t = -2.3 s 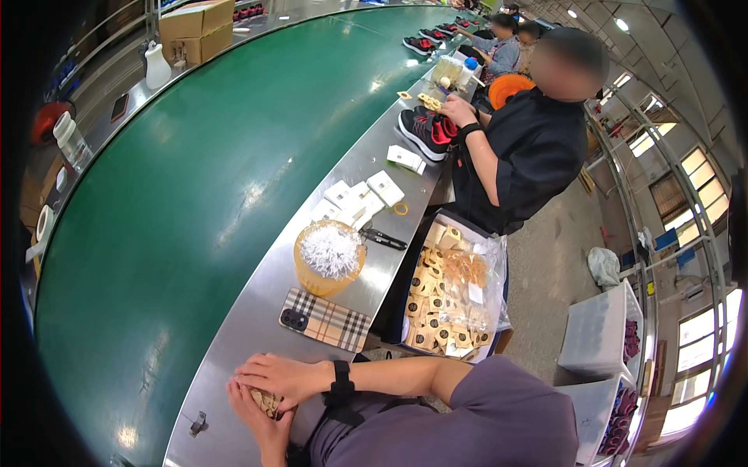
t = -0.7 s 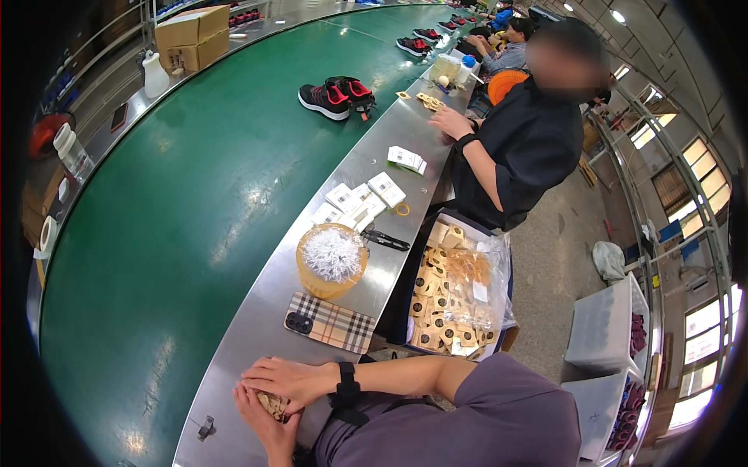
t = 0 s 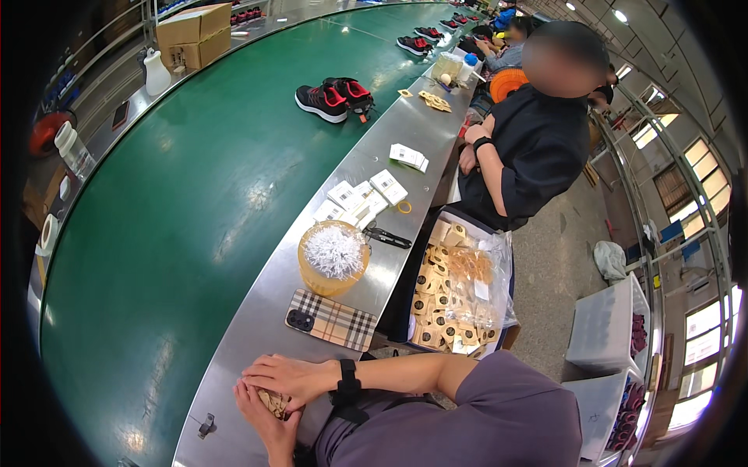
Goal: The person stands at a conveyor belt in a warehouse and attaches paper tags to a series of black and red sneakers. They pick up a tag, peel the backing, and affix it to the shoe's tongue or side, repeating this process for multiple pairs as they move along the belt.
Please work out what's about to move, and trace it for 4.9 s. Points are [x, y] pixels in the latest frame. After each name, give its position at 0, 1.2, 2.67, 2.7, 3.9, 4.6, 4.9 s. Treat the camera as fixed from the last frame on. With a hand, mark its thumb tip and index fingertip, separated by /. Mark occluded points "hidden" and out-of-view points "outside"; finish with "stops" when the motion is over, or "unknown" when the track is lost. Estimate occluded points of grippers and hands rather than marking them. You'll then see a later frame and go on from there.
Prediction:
handful of tan square stickers: hidden hidden hidden hidden hidden [431, 277] [458, 273]
left hand: [296, 409]/[249, 383] [292, 404]/[248, 383] [292, 401]/[243, 379] [291, 399]/[242, 377] [279, 417]/[235, 395] [280, 417]/[235, 395] [293, 414]/[239, 392]
right hand: [286, 405]/[250, 383] [288, 403]/[247, 381] [283, 399]/[245, 374] [282, 397]/[243, 372] [428, 278]/[432, 263] [428, 281]/[427, 266] [453, 276]/[456, 266]

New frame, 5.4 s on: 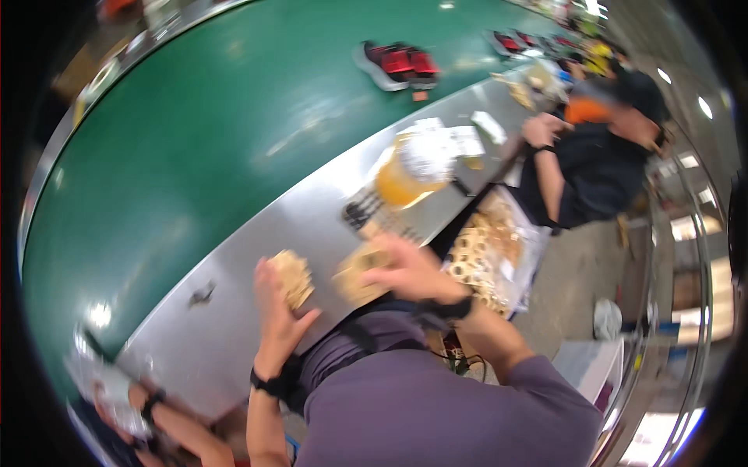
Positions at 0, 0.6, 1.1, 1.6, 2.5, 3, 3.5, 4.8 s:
pile of tan square stickers: [291, 278] [278, 289] [294, 276] [298, 264] [283, 278] [288, 278] [276, 273] [264, 270]
left hand: [316, 313]/[273, 263] [311, 316]/[251, 271] [310, 315]/[263, 273] [322, 301]/[280, 253] [292, 291]/[252, 262] [292, 288]/[259, 264] [269, 293]/[254, 270] [313, 289]/[307, 275]
right hand: [365, 277]/[361, 259] [286, 288]/[270, 249] [324, 310]/[302, 267] [325, 293]/[305, 267] [310, 301]/[274, 248] [309, 298]/[278, 251] [309, 279]/[291, 254] [320, 278]/[309, 266]

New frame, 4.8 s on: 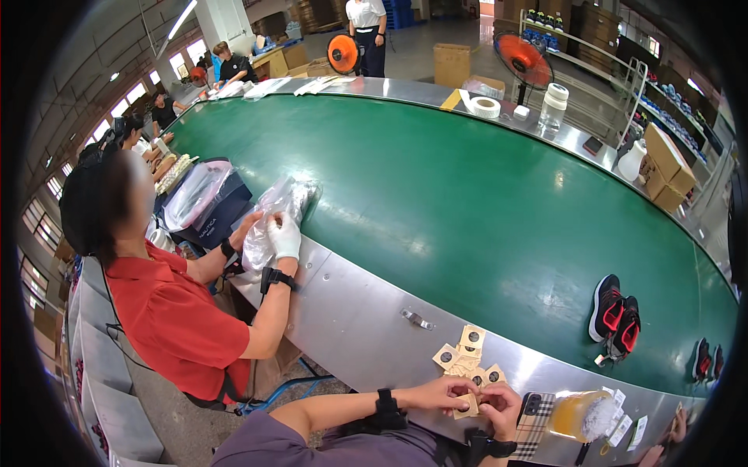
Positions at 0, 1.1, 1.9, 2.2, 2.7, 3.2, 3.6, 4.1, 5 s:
single tan square sticker: [466, 405] [482, 404] [483, 404] [482, 406] [482, 410] [490, 404] [500, 395] [505, 392] [501, 375]
left hand: [467, 405]/[474, 394] [471, 413]/[464, 413] [471, 405]/[465, 412] [469, 405]/[469, 412] [467, 408]/[467, 414] [467, 409]/[465, 413] [466, 408]/[468, 411] [464, 410]/[466, 414] [442, 387]/[450, 369]
right hand: [479, 406]/[484, 394] [492, 399]/[497, 394] [482, 421]/[484, 394] [484, 422]/[486, 397] [484, 423]/[491, 403] [495, 415]/[502, 380] [501, 407]/[509, 381] [510, 400]/[508, 394] [493, 390]/[506, 378]

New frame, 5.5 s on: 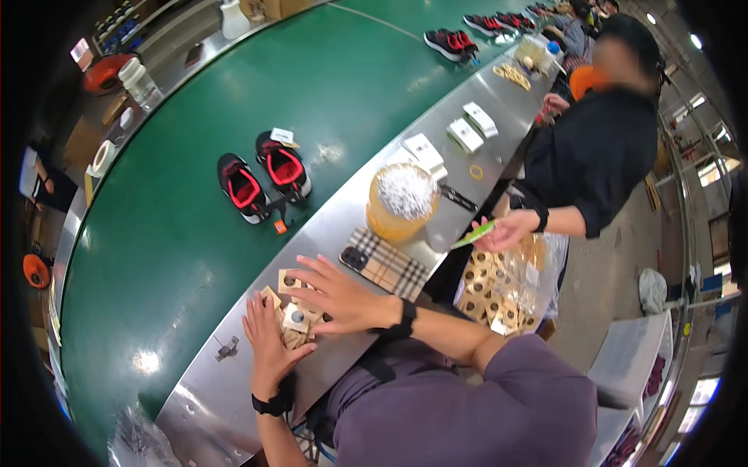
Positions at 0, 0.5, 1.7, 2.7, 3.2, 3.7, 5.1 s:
stack of white barcode tags: [473, 235] [459, 229] [301, 369] [285, 368] [277, 365] stops
yellow rubber band: hidden hidden [308, 365] [340, 290] [340, 290] [340, 290] hidden
left hand: [313, 346]/[264, 298] [302, 369]/[289, 347] [320, 385]/[319, 370] [301, 372]/[296, 352] [273, 369]/[267, 364] [269, 366]/[255, 361] [283, 368]/[258, 357]
right hand: [318, 332]/[293, 296] [471, 228]/[462, 216] [306, 376]/[303, 369] [305, 377]/[258, 356] [286, 376]/[246, 352] [296, 343]/[279, 329] [317, 378]/[293, 363]

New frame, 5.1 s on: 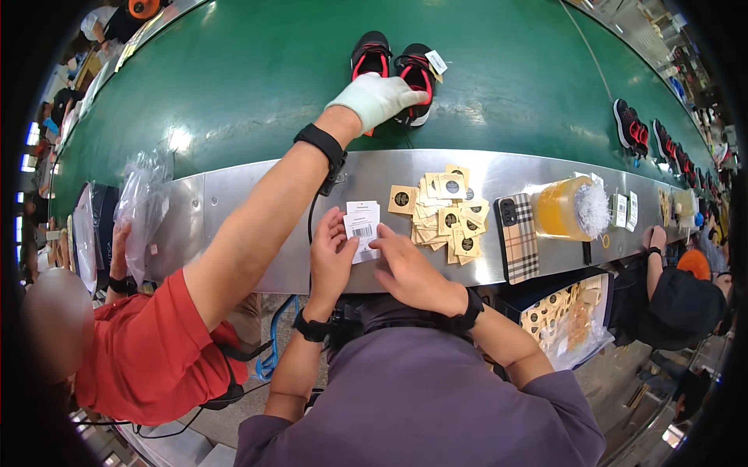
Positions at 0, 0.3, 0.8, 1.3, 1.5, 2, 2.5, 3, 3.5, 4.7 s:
stack of white barcode tags: [362, 230] [367, 224] [370, 243] [378, 265] [378, 268] [369, 260] [371, 244] [370, 238] stops
left hand: [357, 238]/[341, 209] [366, 237]/[361, 213] [378, 253]/[377, 240] [368, 243]/[381, 230] [370, 249]/[384, 234] [361, 244]/[381, 235] [363, 242]/[355, 226] [359, 242]/[354, 222] [359, 240]/[355, 220] [374, 236]/[354, 205]
right hand: [380, 274]/[375, 243] [381, 272]/[377, 245] [372, 277]/[376, 248] [370, 298]/[374, 245] [371, 304]/[373, 247] [373, 298]/[369, 242] [376, 267]/[373, 236] [379, 220]/[387, 187] [412, 212]/[419, 184] [462, 244]/[474, 234]

